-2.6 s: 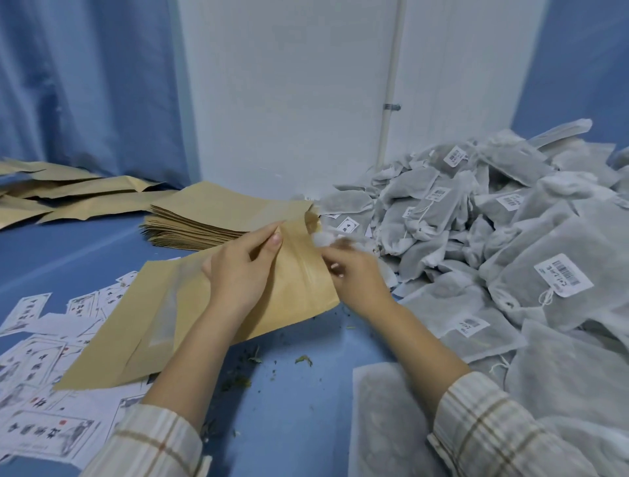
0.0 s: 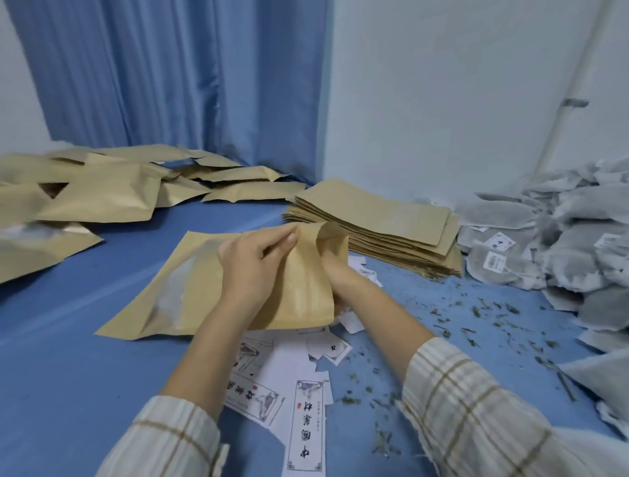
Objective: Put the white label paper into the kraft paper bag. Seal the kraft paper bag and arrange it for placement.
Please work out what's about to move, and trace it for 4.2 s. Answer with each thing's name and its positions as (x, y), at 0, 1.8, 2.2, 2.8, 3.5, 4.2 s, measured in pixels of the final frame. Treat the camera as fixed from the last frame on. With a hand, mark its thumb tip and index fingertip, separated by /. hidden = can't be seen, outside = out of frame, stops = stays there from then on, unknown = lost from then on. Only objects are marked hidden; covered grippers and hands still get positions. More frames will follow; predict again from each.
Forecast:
kraft paper bag with window: (221, 285) (281, 279) (297, 263) (380, 168) (492, 233) (523, 238)
left hand: (293, 231)/(300, 216) (383, 310)/(370, 225) (333, 285)/(364, 224) (375, 74)/(377, 98) (413, 101)/(420, 103) (481, 70)/(448, 117)
right hand: (296, 248)/(292, 261) (366, 235)/(369, 231) (357, 253)/(347, 266) (477, 118)/(477, 94) (617, 80)/(593, 81) (484, 19)/(515, 79)

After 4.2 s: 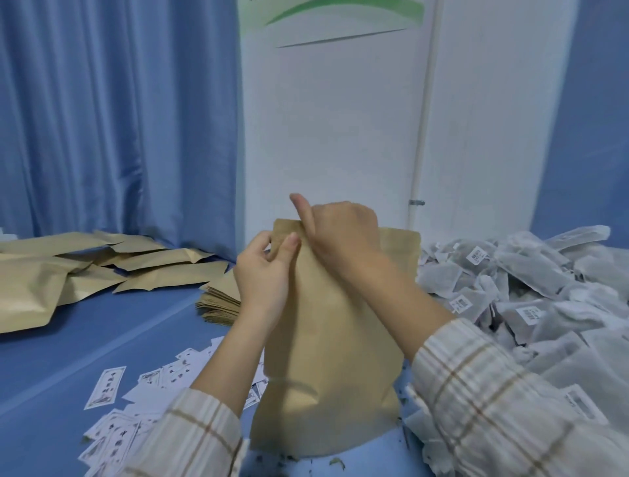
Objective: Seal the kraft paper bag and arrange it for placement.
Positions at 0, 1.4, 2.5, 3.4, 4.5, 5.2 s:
kraft paper bag with window: (332, 339) (324, 337) (341, 349) (312, 299) outside outside
left hand: (295, 233)/(277, 263) (270, 234)/(258, 270) (271, 251)/(276, 278) (230, 245)/(238, 255) (189, 322)/(211, 334) (241, 311)/(247, 317)
right hand: (295, 203)/(322, 233) (339, 204)/(371, 241) (361, 210)/(392, 250) (374, 330)/(371, 316) (207, 307)/(207, 314) (286, 329)/(278, 329)

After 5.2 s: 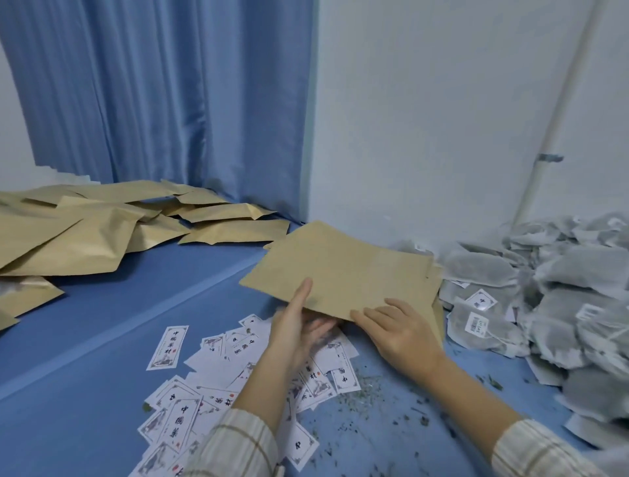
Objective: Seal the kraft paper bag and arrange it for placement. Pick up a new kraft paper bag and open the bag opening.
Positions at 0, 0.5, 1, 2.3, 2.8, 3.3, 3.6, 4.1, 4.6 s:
kraft paper bag with window: (339, 272) (290, 235) (309, 363) (307, 391) (329, 364) (397, 396) (366, 399) (344, 425) (373, 439)
left hand: (316, 282)/(320, 290) (270, 291)/(278, 266) (411, 473)/(381, 344) (369, 380)/(368, 397) (402, 416)/(399, 414) (519, 451)/(485, 453) (484, 444)/(489, 394) (444, 409)/(447, 393) (483, 432)/(495, 410)
right hand: (370, 312)/(360, 309) (359, 286)/(341, 281) (387, 364)/(379, 359) (412, 396)/(414, 396) (402, 398)/(395, 402) (537, 409)/(471, 365) (456, 432)/(443, 398) (512, 440)/(495, 437) outside/(572, 422)

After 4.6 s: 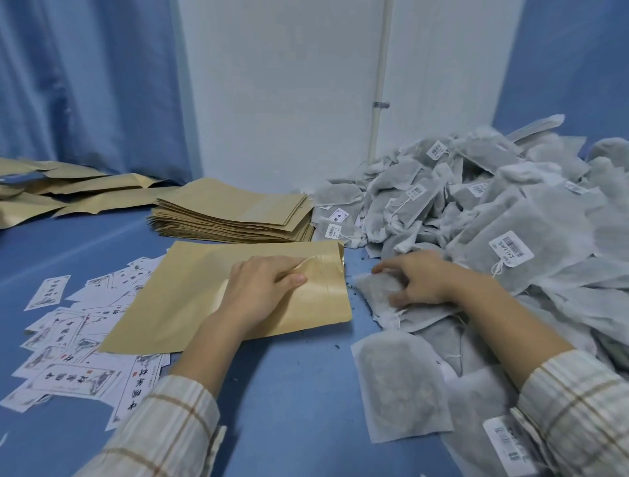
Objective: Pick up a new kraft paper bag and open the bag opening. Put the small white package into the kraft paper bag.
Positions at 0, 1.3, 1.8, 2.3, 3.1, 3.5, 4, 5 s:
kraft paper bag with window: (231, 293) (224, 293) (230, 293) (239, 287) (222, 296) (223, 292) (246, 286) (226, 293)
small white sachet: (411, 290) (411, 290) (360, 266) hidden hidden hidden hidden hidden
small white sachet: (401, 385) (401, 385) (401, 385) (401, 385) (375, 295) (354, 261) hidden hidden
small white sachet: hidden hidden hidden (400, 283) (400, 283) (400, 283) (400, 283) (368, 265)
left hand: (302, 268)/(312, 256) (290, 260)/(299, 253) (296, 267)/(306, 255) (297, 257)/(308, 244) (290, 263)/(297, 249) (291, 257)/(301, 244) (310, 262)/(317, 245) (294, 265)/(302, 251)
right hand: (384, 295)/(368, 260) (348, 267)/(332, 263) (367, 279)/(359, 259) (301, 271)/(309, 284) (380, 268)/(384, 264) (362, 255)/(372, 258) (325, 265)/(330, 272) (372, 275)/(369, 251)

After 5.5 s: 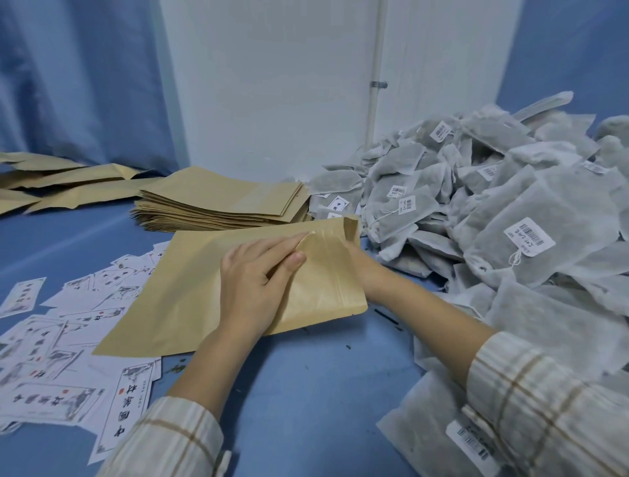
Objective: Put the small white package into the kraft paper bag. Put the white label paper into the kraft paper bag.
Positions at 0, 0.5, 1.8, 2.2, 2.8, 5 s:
kraft paper bag with window: (236, 285) (246, 283) hidden (206, 242) (1, 302) (99, 279)
right hand: (327, 251)/(327, 265) (325, 291)/(319, 294) unknown

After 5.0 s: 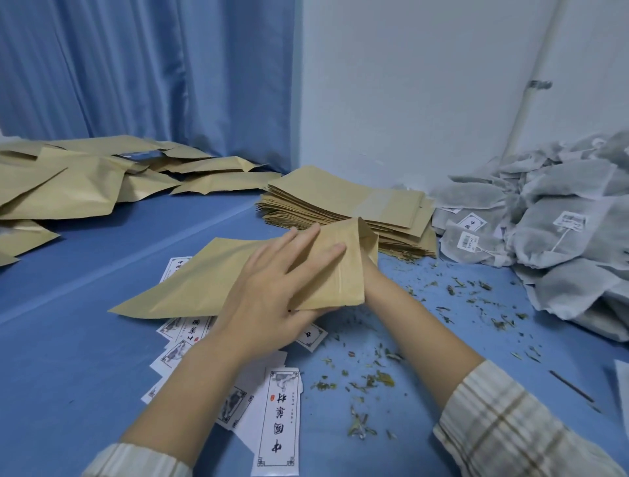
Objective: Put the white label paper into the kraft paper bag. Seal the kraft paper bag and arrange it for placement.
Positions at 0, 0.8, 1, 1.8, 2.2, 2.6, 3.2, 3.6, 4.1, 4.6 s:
kraft paper bag with window: (255, 275) (376, 150) (429, 159) (490, 247) (545, 233) (553, 228) (521, 226) (487, 211) (529, 212) (520, 242)
left hand: (329, 296)/(340, 238) (330, 5)/(348, 51) outside/(379, 13) (426, 51)/(405, 99) (444, 34)/(446, 88) (436, 54)/(445, 75) (414, 42)/(421, 49) (379, 39)/(376, 45) (427, 41)/(434, 47) (500, 65)/(459, 59)
right hand: (318, 242)/(319, 260) (518, 67)/(529, 15) outside (579, 59)/(585, 24) outside/(510, 51) outside/(495, 51) outside/(522, 51) outside/(595, 49) outside/(431, 57) outside/(454, 30)

